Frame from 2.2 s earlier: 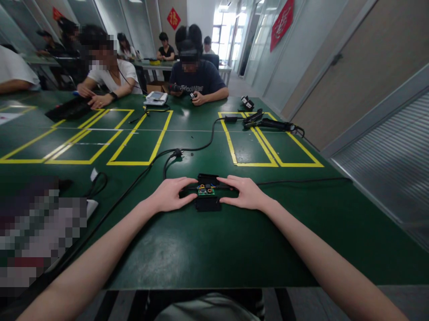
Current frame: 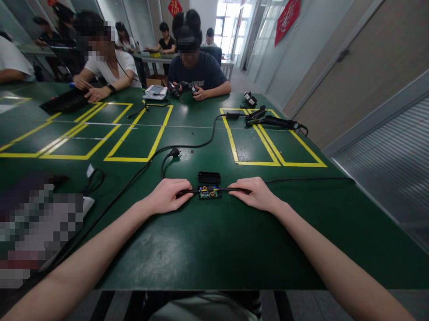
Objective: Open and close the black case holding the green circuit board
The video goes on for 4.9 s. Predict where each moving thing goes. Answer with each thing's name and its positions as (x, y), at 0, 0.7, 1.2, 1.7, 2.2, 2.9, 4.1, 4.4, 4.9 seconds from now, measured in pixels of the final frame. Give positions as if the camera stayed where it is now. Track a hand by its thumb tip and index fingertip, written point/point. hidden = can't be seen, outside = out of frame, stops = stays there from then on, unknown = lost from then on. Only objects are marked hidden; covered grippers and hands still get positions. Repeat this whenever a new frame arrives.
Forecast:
black plastic case base: (210, 195) (210, 196) (210, 195) (211, 196) (211, 195) (211, 200) (212, 200) stops
black plastic case lid: (209, 177) (209, 177) (209, 177) (209, 177) (210, 177) (213, 183) (212, 193) (213, 194) (212, 198)
left hand: (191, 194)/(189, 196) (193, 193)/(191, 195) (192, 193)/(196, 191) (196, 194)/(199, 197) (202, 201)/(205, 179) (201, 203)/(207, 177) (201, 201)/(209, 190) (205, 203)/(213, 190) (209, 205)/(210, 197)
right hand: (229, 192)/(227, 192) (228, 190)/(221, 191) (227, 191)/(222, 194) (226, 191)/(222, 196) (223, 185)/(214, 177) (221, 188)/(216, 181) (218, 204)/(214, 193) (218, 204)/(212, 193) (213, 206)/(211, 197)

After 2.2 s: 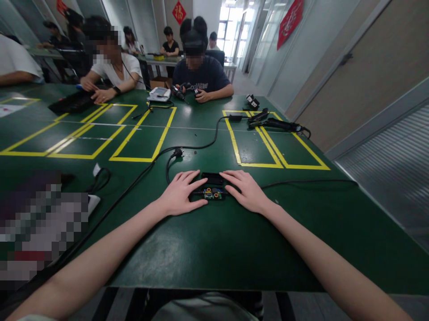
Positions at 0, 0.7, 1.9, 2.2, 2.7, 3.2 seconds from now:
black plastic case lid: (212, 178) (216, 184) (215, 194) (216, 195) (215, 199) (215, 198)
left hand: (204, 201)/(208, 180) (203, 203)/(210, 178) (204, 202)/(212, 191) (207, 203)/(216, 191) (212, 206)/(212, 198) (212, 205)/(212, 195)
right hand: (226, 186)/(217, 178) (223, 189)/(219, 182) (221, 205)/(217, 194) (220, 205)/(215, 194) (215, 206)/(214, 198) (217, 206)/(214, 196)

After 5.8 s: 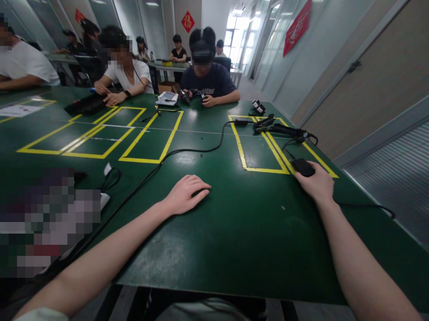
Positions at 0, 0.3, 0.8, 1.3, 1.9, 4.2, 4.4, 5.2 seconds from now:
green circuit board with black power cord: hidden hidden hidden hidden (300, 167) hidden hidden (216, 211)
black plastic case base: hidden hidden (299, 173) (299, 173) (299, 174) hidden hidden (217, 224)
black plastic case lid: hidden hidden (305, 165) hidden hidden hidden hidden (219, 193)
left hand: (208, 191)/(211, 191) (208, 192)/(211, 191) (208, 194)/(211, 193) (209, 194)/(211, 195) (208, 194)/(210, 195) (208, 195)/(209, 197) (208, 195)/(209, 197) (215, 221)/(210, 206)

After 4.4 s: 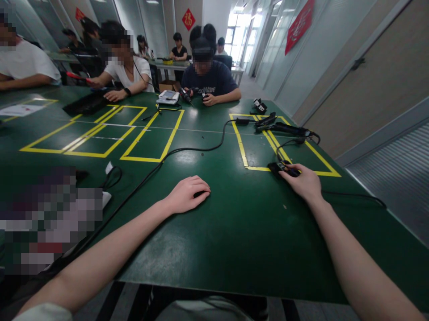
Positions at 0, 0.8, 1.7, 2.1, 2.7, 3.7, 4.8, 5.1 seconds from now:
green circuit board with black power cord: hidden (217, 210) (219, 207) (217, 201) (217, 204) (215, 197) stops
black plastic case base: hidden (218, 223) (218, 220) (218, 220) (218, 220) (215, 216) (214, 211) (214, 211)
left hand: (209, 194)/(210, 196) (216, 220)/(211, 205) (215, 219)/(214, 203) (216, 215)/(217, 197) (207, 200)/(208, 198) (206, 195)/(205, 196) stops

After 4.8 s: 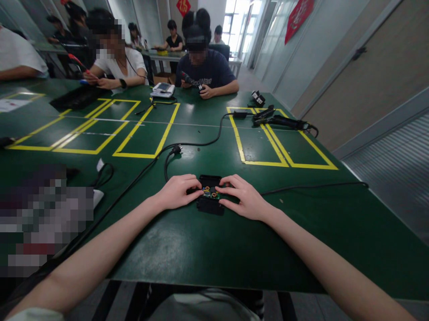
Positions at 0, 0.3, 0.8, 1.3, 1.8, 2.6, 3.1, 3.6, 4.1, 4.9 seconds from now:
green circuit board with black power cord: (211, 193) (211, 193) (211, 194) (210, 193) (210, 189) (211, 194) (210, 206) (212, 200) stops
left hand: (202, 191)/(199, 193) (202, 191)/(198, 193) (200, 192)/(198, 193) (198, 191)/(197, 192) (197, 188)/(197, 188) (196, 187)/(191, 193) (198, 192)/(187, 200) (200, 187)/(191, 196) (202, 191)/(195, 199) (203, 191)/(194, 199)
right hand: (219, 201)/(214, 192) (220, 203)/(214, 190) (219, 208)/(211, 184) (222, 203)/(215, 183) (229, 193)/(229, 194) (229, 191)/(229, 195) (227, 199)/(229, 205) (229, 191)/(239, 202) (224, 195)/(228, 203) (224, 196)/(231, 204)

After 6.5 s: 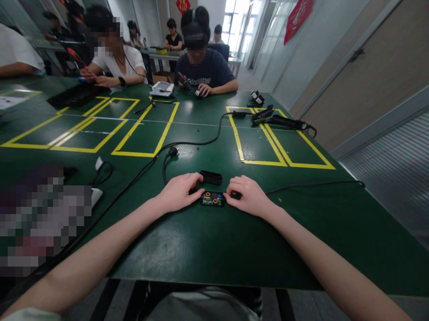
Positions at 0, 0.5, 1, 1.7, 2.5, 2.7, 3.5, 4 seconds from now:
black plastic case lid: (210, 177) (212, 185) (212, 188) (213, 186) (214, 189) (213, 190) (213, 199) (214, 196)
left hand: (202, 190)/(201, 185) (206, 209)/(206, 191) (206, 209)/(205, 195) (205, 208)/(207, 193) (205, 208)/(206, 197) (206, 208)/(203, 199) (207, 208)/(203, 200) (209, 204)/(210, 191)
right hand: (225, 194)/(230, 198) (224, 191)/(218, 188) (223, 193)/(224, 195) (223, 189)/(219, 182) (223, 196)/(222, 190) (223, 194)/(226, 194) (222, 209)/(230, 208) (220, 203)/(218, 197)

